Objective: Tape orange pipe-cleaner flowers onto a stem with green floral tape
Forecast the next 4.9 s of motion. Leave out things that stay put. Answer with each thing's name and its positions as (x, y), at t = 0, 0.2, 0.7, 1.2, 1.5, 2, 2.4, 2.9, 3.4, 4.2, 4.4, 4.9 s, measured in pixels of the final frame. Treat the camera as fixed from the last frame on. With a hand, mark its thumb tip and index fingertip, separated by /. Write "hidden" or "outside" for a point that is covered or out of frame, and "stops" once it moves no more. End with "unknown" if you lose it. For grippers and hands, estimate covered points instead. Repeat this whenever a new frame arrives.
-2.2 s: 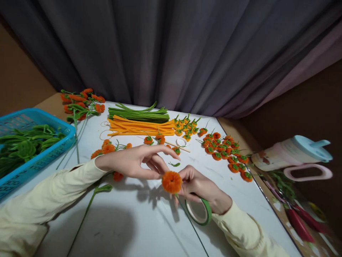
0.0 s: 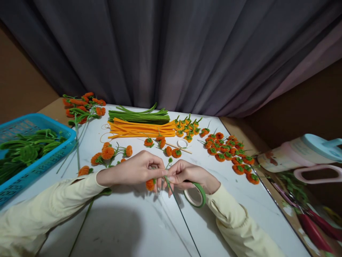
wire stem with orange flower and green bud: (168, 180) (168, 176) (172, 165) (168, 173) (169, 178) (171, 186) (175, 180) (176, 176) (169, 178) (165, 178) (164, 181) (161, 184)
green floral tape roll: (194, 194) (194, 193) (190, 185) (190, 190) (193, 191) (195, 198) (200, 196) hidden hidden (191, 212) (189, 215) hidden
left hand: (172, 177)/(165, 184) (172, 170)/(165, 178) (166, 161)/(164, 165) (168, 164)/(164, 174) (173, 170)/(163, 177) (172, 177)/(162, 185) (170, 173)/(169, 172) (173, 175)/(175, 165) (168, 169)/(168, 168) (166, 165)/(168, 157) (165, 168)/(170, 159) (161, 172)/(170, 168)
right hand: (168, 181)/(168, 191) (170, 177)/(168, 184) (171, 163)/(172, 170) (165, 171)/(166, 176) (168, 175)/(166, 182) (172, 185)/(169, 193) (172, 176)/(172, 185) (180, 174)/(178, 183) (180, 188)/(182, 187) (170, 179)/(171, 190) (168, 181)/(173, 191) (167, 189)/(172, 192)

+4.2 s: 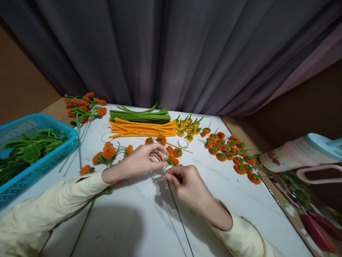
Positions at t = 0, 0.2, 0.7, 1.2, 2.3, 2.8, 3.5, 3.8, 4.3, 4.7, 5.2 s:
wire stem with orange flower and green bud: (166, 178) (165, 180) (162, 183) (161, 187) (162, 180) (163, 182) (168, 189) (171, 177) (172, 171) (167, 172) (163, 176)
green floral tape roll: (192, 211) (190, 215) hidden hidden (185, 213) (185, 200) (186, 209) (193, 203) (189, 197) (184, 198) (182, 194)
left hand: (167, 164)/(168, 157) (166, 167)/(171, 159) (162, 171)/(170, 167) (154, 177)/(171, 176) (164, 169)/(156, 173) (163, 171)/(155, 175) (164, 174)/(165, 180) (155, 155)/(171, 156) (167, 157)/(166, 151) (169, 158)/(165, 168) (167, 167)/(161, 172)
right hand: (171, 178)/(171, 189) (169, 181)/(174, 190) (168, 188)/(173, 192) (169, 193)/(171, 195) (161, 176)/(161, 193) (163, 180)/(159, 187) (167, 191)/(166, 196) (168, 170)/(167, 182) (171, 164)/(169, 175) (165, 166)/(163, 177) (163, 174)/(159, 181)

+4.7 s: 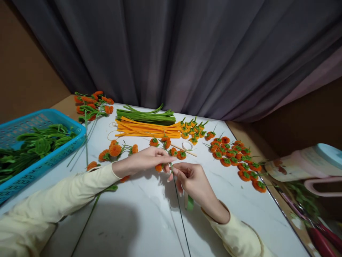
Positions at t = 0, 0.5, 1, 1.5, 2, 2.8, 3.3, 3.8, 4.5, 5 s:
wire stem with orange flower and green bud: (173, 173) (167, 177) (171, 173) (174, 172) (172, 172) (173, 172) (178, 168) (180, 178) (180, 187) (187, 206)
green floral tape roll: (189, 201) (186, 197) (185, 191) (185, 190) (185, 190) (187, 191) (197, 192) (200, 197) (205, 206) (203, 207)
left hand: (175, 160)/(171, 169) (172, 168)/(166, 174) (159, 194)/(165, 188) (175, 171)/(171, 187) (172, 168)/(175, 169) (170, 168)/(174, 177) (176, 143)/(167, 165) (189, 171)/(177, 178) (180, 177)/(173, 187) (183, 192)/(182, 209)
right hand: (171, 168)/(168, 178) (167, 175)/(163, 182) (171, 169)/(169, 177) (173, 165)/(171, 169) (173, 165)/(169, 170) (173, 169)/(169, 173) (178, 164)/(178, 173) (187, 184)/(184, 193) (180, 187)/(179, 194) unknown

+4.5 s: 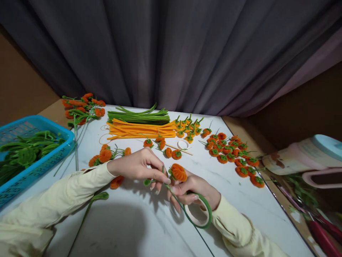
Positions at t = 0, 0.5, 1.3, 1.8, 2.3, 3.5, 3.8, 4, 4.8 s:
wire stem with orange flower and green bud: (171, 191) (176, 213) (166, 181) (162, 182) (161, 180) (159, 185) stops
green floral tape roll: (197, 210) (195, 211) (191, 213) (181, 202) (180, 202) (178, 205) (175, 207) stops
orange pipe-cleaner flower head: (167, 153) (167, 153) (167, 153) (167, 153) (167, 153) (164, 168) (166, 161) (166, 159) (165, 170)
left hand: (170, 181)/(164, 191) (171, 197)/(173, 215) (165, 169)/(158, 173) (162, 174)/(158, 174) (156, 134)/(158, 140) (160, 169)/(170, 177) (164, 163)/(169, 171) (166, 161)/(170, 167) (161, 166)/(164, 159)

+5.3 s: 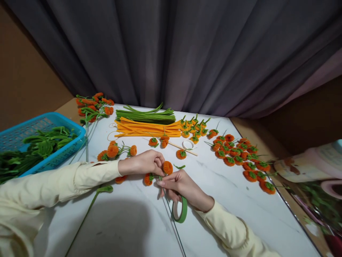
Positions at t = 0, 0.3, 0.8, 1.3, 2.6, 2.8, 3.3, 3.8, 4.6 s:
wire stem with orange flower and green bud: (162, 184) (162, 186) (160, 188) (160, 187) (159, 191) (159, 191) (158, 192) (159, 193) (162, 190)
green floral tape roll: (180, 208) (179, 209) (179, 210) (179, 209) (180, 212) (180, 211) (179, 213) (181, 217) (180, 213)
orange pipe-cleaner flower head: (167, 168) (167, 169) (166, 170) (166, 171) (164, 174) (164, 174) (163, 174) (165, 175) (167, 172)
left hand: (165, 177)/(164, 167) (166, 177)/(167, 164) (171, 174)/(171, 174) (164, 179)/(158, 179) (164, 181)/(157, 184) (163, 183)/(159, 186) (163, 185)/(158, 187) (164, 186)/(159, 188) (164, 184)/(158, 186)
right hand: (159, 181)/(159, 195) (158, 183)/(159, 195) (158, 186)/(156, 197) (157, 185)/(156, 196) (157, 191)/(157, 201) (158, 191)/(157, 201) (156, 193)/(156, 201) (155, 191)/(157, 205) (161, 190)/(161, 199)

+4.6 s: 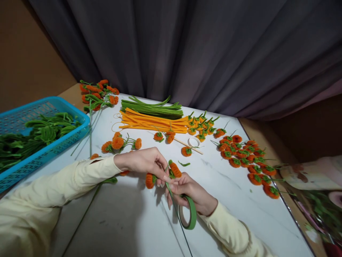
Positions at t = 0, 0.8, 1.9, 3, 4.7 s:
wire stem with orange flower and green bud: (169, 188) (185, 205) (189, 172) (176, 181) hidden
green floral tape roll: (187, 212) (203, 232) (202, 204) (194, 214) hidden
orange pipe-cleaner flower head: (175, 170) (169, 177) (173, 159) (185, 161) hidden
left hand: (172, 182)/(165, 183) (181, 191)/(182, 203) (184, 163)/(184, 159) (179, 175)/(170, 172) (179, 152)/(181, 144)
right hand: (168, 187)/(166, 196) (175, 201)/(183, 215) (187, 162)/(186, 176) (171, 175)/(175, 191) unknown

